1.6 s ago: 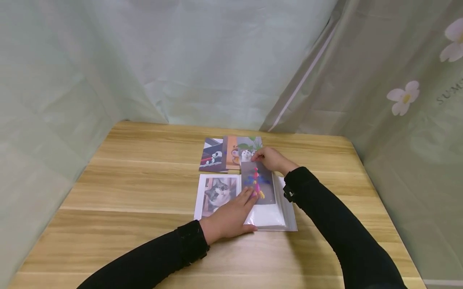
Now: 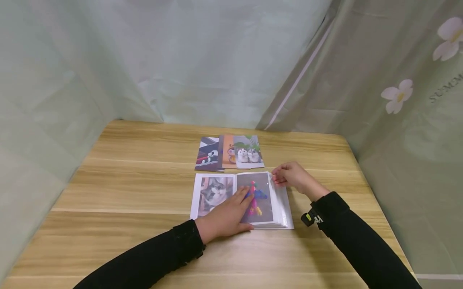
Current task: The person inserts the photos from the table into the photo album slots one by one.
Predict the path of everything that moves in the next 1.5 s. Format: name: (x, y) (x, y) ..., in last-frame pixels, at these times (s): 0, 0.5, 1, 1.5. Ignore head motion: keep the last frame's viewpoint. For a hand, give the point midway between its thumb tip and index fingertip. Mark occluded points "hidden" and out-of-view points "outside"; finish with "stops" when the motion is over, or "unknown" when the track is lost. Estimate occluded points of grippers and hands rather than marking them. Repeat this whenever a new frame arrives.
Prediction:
right hand: (266, 173) (266, 180) (261, 179) (230, 184)

